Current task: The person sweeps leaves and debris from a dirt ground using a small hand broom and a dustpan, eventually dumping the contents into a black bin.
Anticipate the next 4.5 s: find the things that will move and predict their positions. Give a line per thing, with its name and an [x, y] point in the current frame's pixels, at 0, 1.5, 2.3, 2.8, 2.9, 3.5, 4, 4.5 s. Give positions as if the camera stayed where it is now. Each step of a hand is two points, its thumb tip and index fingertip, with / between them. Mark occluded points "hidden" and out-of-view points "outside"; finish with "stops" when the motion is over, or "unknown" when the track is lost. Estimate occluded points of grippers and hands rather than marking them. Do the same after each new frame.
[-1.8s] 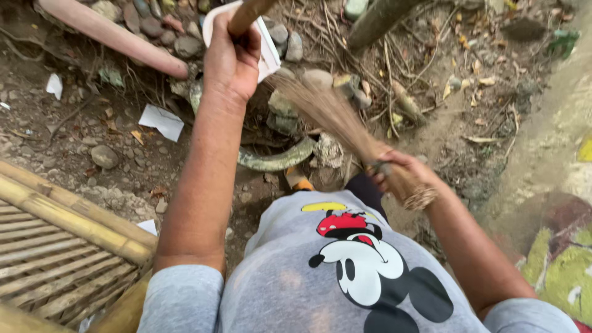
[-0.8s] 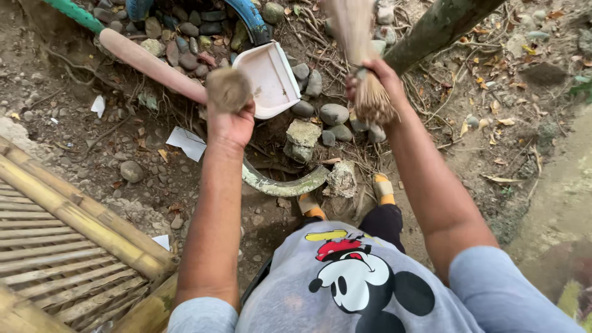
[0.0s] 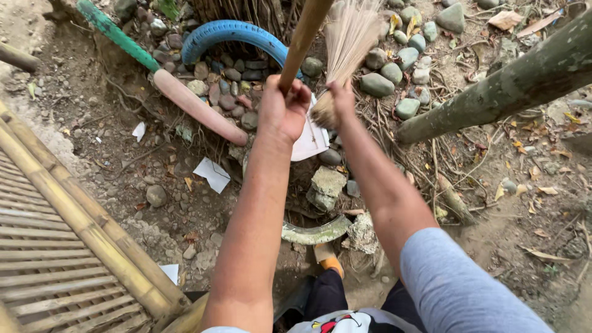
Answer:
stick hand broom: [344, 57] [391, 155] outside outside outside outside outside outside
white dustpan with long wooden handle: [305, 130] [342, 145] outside outside outside outside outside outside
left hand: [284, 73]/[289, 81] [298, 141]/[308, 146] outside outside outside outside outside outside
right hand: [331, 82]/[331, 82] [412, 220]/[431, 184] outside outside outside outside outside outside

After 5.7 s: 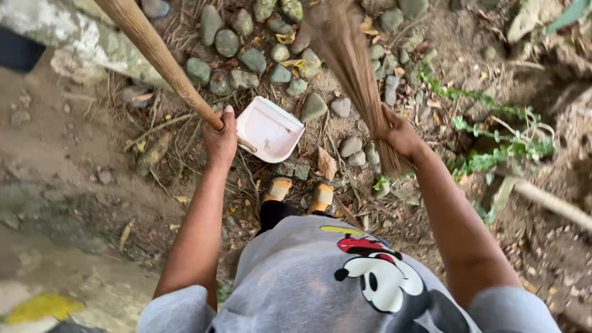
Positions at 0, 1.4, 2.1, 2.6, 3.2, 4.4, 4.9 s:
stick hand broom: [359, 81] [333, 106] outside outside outside outside [329, 32]
white dustpan with long wooden handle: [268, 130] [238, 139] [237, 98] [235, 97] [233, 97] [234, 94] [238, 94]
left hand: [229, 107]/[233, 125] [201, 110]/[210, 130] [185, 79]/[195, 99] [188, 78]/[196, 96] [192, 70]/[202, 82] [193, 58]/[200, 74] [195, 57]/[205, 74]
right hand: [370, 136]/[385, 106] [356, 157]/[366, 112] [340, 45]/[342, 8] [317, 8]/outside outside outside [383, 73]/[369, 34]

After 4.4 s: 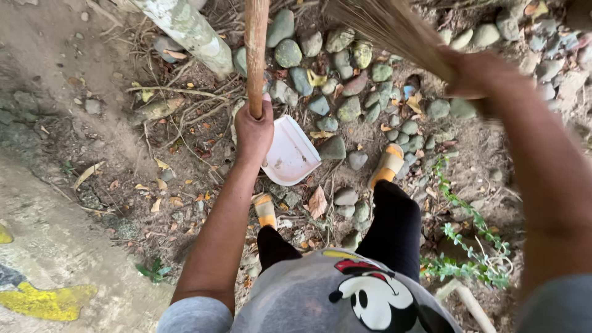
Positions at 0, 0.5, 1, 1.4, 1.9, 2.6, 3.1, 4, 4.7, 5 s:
stick hand broom: [402, 37] [399, 134] [401, 166] [383, 191] [365, 213] [356, 180] [345, 194] [340, 212] [319, 152] [332, 120]
white dustpan with long wooden handle: [289, 151] [293, 153] [302, 162] [302, 167] [290, 170] [281, 184] [281, 180] [248, 176] [244, 184] [240, 181]
left hand: [267, 99]/[267, 116] [271, 101]/[270, 119] [283, 114]/[280, 132] [285, 121]/[281, 139] [264, 139]/[264, 158] [252, 154]/[255, 173] [271, 165]/[272, 169] [265, 187]/[264, 186] [213, 196]/[221, 205] [207, 192]/[215, 203]
right hand: [452, 97]/[447, 52] [429, 201]/[432, 156] [413, 225]/[429, 183] [403, 251]/[408, 208] [387, 274]/[393, 229] [367, 236]/[376, 201] [359, 243]/[366, 207] [356, 252]/[363, 215] [344, 188]/[346, 150] [355, 151]/[342, 106]

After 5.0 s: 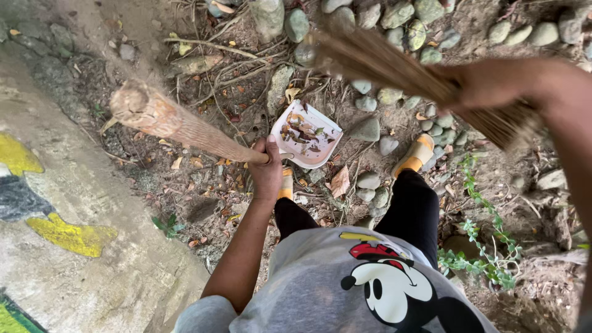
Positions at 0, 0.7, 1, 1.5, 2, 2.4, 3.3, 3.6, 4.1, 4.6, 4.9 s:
stick hand broom: [416, 81] [391, 48] [360, 24] [373, 16] [377, 100] [353, 152] [414, 174] [419, 211] [416, 213] [385, 200] [411, 173]
white dustpan with long wooden handle: [304, 134] [296, 132] [295, 135] [296, 135] [297, 133] [286, 146] [319, 143] [327, 144] stops
left hand: [272, 140]/[276, 153] [277, 135]/[276, 151] [271, 133]/[274, 148] [273, 129]/[273, 148] [264, 142]/[270, 149] [247, 146]/[253, 162] [290, 154]/[283, 167] [301, 152]/[298, 157] [303, 146]/[294, 156] [302, 143]/[301, 145] [305, 145]/[298, 151]
right hand: [439, 115]/[428, 70] [426, 84]/[412, 45] [410, 63]/[387, 31] [450, 49]/[415, 13] [425, 173]/[418, 129] [387, 205]/[380, 167] [417, 204]/[411, 209] [438, 262]/[442, 237] [434, 267]/[429, 238] [405, 260]/[414, 223] [413, 234]/[430, 202]

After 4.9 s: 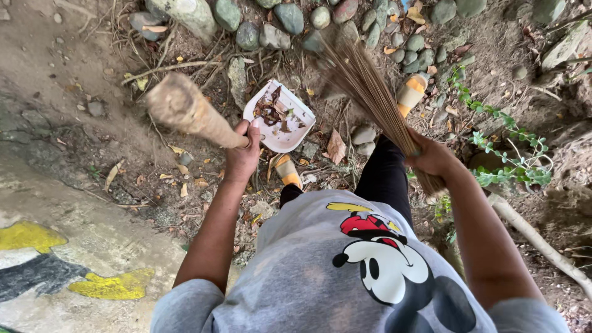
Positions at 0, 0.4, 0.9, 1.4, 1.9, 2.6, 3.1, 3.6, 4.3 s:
stick hand broom: [381, 109] [398, 145] [378, 146] [342, 135] [332, 137] [339, 135] [335, 144] [343, 155] [372, 187]
white dustpan with long wooden handle: [278, 117] [277, 116] [276, 119] [265, 128] [246, 149] [249, 140] [255, 142] [269, 155] [254, 236]
left hand: [257, 125]/[256, 133] [258, 121]/[254, 136] [256, 121]/[252, 138] [242, 138]/[245, 142] [224, 166]/[231, 171] [220, 152]/[226, 153] [221, 152]/[227, 163] [229, 161]/[235, 170] [204, 260]/[211, 266]
right hand: [404, 167]/[412, 130] [441, 200]/[434, 165] [406, 190]/[408, 155] [367, 170]/[368, 140] [357, 168]/[358, 138] [354, 179]/[365, 150] [350, 187]/[360, 160] [359, 192]/[367, 165] [394, 232]/[396, 200]

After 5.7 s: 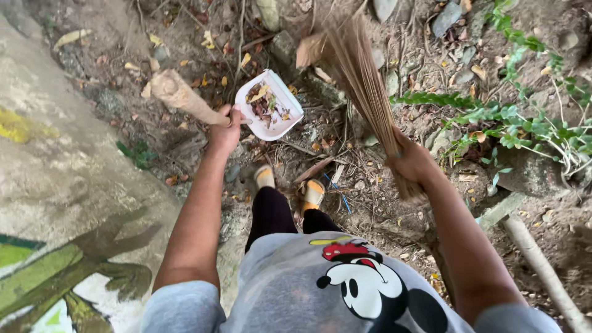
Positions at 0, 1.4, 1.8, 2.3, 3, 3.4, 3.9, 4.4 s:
stick hand broom: [370, 102] [288, 54] outside outside outside [325, 72] [337, 140] [342, 129]
white dustpan with long wooden handle: [268, 106] [205, 47] [201, 45] [191, 40] [193, 45] [205, 58] [252, 97] [249, 111]
left hand: [237, 109]/[240, 117] [177, 63]/[183, 75] [168, 69]/[176, 81] [162, 67]/[169, 82] [162, 60]/[170, 71] [163, 96]/[172, 105] [214, 135]/[222, 144] [205, 153]/[217, 158]
right hand: [386, 164]/[397, 126] [312, 94]/[323, 59] [314, 20]/outside [297, 16]/outside [275, 21]/outside [339, 127]/[358, 86] [363, 202]/[374, 163] [363, 192]/[372, 156]

